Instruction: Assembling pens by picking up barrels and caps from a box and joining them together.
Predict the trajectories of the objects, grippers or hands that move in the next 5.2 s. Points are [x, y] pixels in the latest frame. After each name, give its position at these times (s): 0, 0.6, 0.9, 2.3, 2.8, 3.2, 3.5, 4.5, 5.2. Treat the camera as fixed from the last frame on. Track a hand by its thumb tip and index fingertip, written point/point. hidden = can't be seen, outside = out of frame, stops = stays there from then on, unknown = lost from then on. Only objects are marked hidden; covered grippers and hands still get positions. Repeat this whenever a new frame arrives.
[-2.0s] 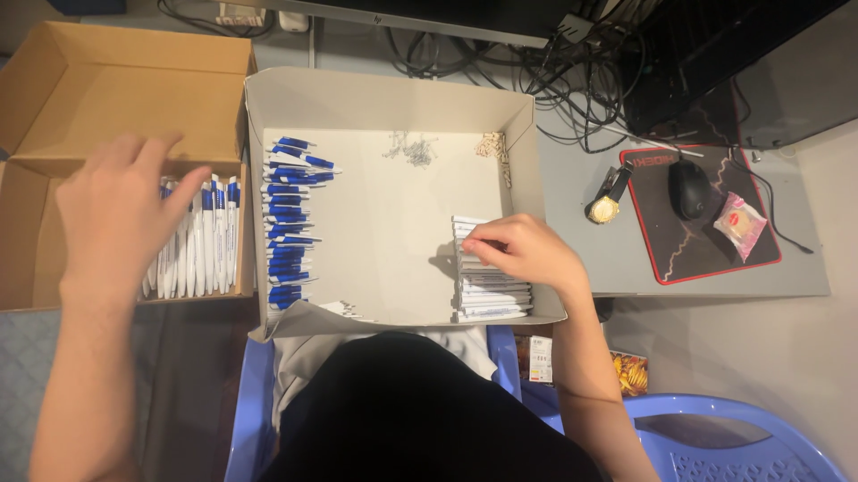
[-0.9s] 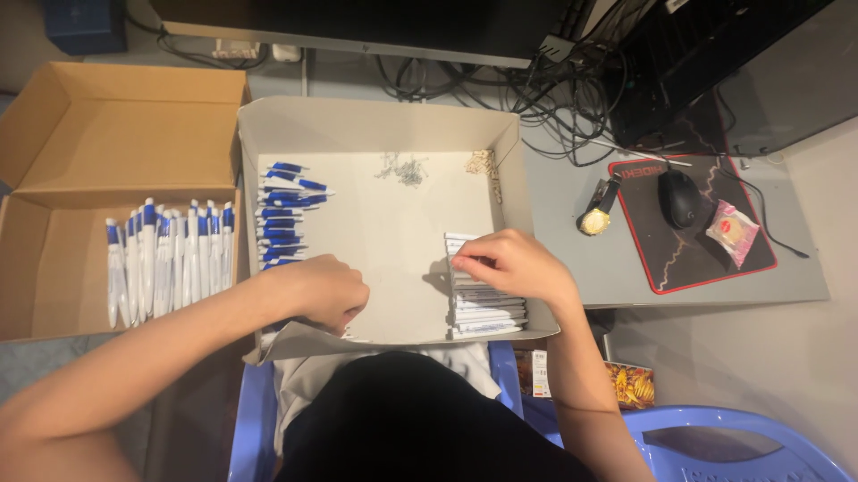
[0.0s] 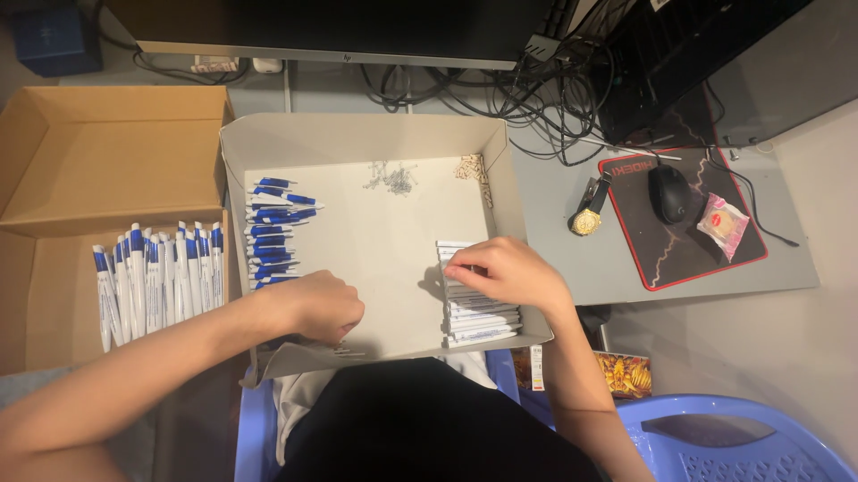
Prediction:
thin white ink refill: hidden [376, 268] [402, 211] [438, 251] [438, 250] [438, 249] [439, 249] [442, 247] [471, 225]
small metal spring: hidden hidden hidden hidden hidden hidden hidden [389, 149] [440, 221]
left hand: [331, 328]/[326, 332] [387, 287]/[380, 291] [419, 225]/[421, 223] [359, 181]/[352, 188] [354, 165]/[348, 175] [360, 162]/[350, 172] [363, 160]/[351, 174] [374, 152]/[373, 154] [418, 222]/[420, 223]
right hand: [454, 269]/[460, 280] [454, 268]/[456, 277] [454, 266]/[445, 265] [458, 267]/[456, 277] [458, 266]/[455, 275] [457, 266]/[455, 275] [458, 266]/[456, 274] [455, 262]/[465, 276] [474, 240]/[458, 249]

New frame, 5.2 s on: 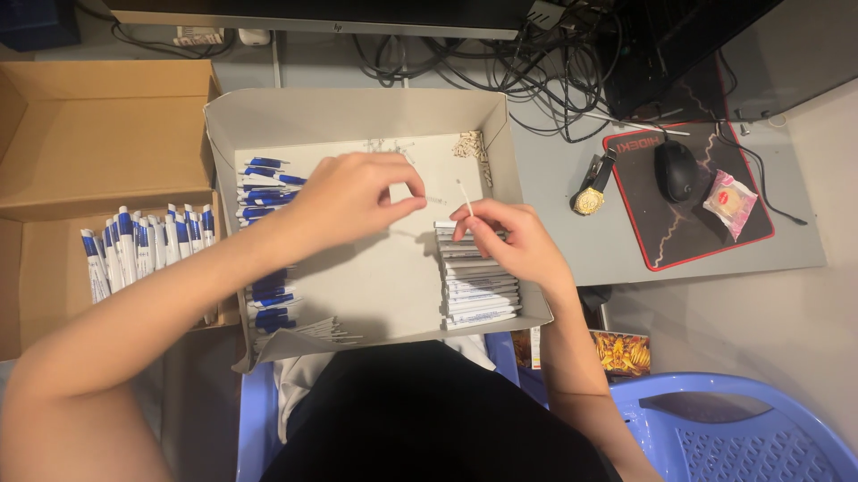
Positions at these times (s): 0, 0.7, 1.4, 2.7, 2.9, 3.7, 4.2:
thin white ink refill: [468, 205] [460, 226] [465, 234] [470, 236] [471, 236] [470, 232] [474, 227]
small metal spring: [436, 201] [438, 228] [444, 235] [447, 233] hidden hidden hidden
left hand: [413, 202]/[415, 204] [436, 234]/[427, 234] [439, 246]/[441, 231] [440, 238]/[442, 229] [428, 234]/[437, 219] [373, 162]/[382, 136] [433, 233]/[434, 230]

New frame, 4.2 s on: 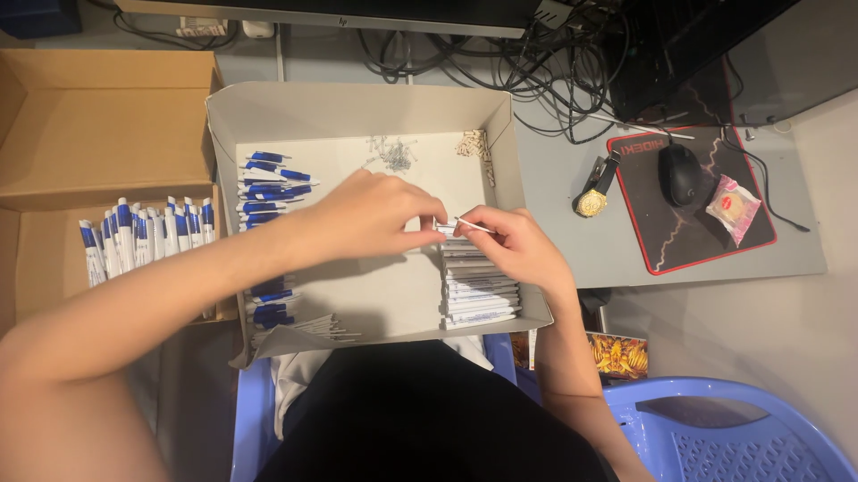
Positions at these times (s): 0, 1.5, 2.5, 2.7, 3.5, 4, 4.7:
thin white ink refill: [477, 228] [464, 207] [477, 231] [477, 238] [477, 243] [482, 239] [456, 248]
small metal spring: hidden [447, 187] [453, 225] [452, 231] [450, 236] [457, 234] [428, 247]
white pen barrel: hidden hidden hidden hidden hidden [440, 193] [400, 244]
left hand: [436, 232]/[437, 230] [420, 175]/[428, 179] [425, 226]/[442, 210] [407, 205]/[416, 192] [428, 226]/[433, 221] [427, 190]/[434, 179] [416, 256]/[413, 249]
right hand: [470, 226]/[455, 235] [476, 218]/[464, 235] [469, 233]/[458, 228] [463, 239]/[457, 238] [459, 245]/[460, 238] [467, 244]/[466, 235] [451, 251]/[449, 251]

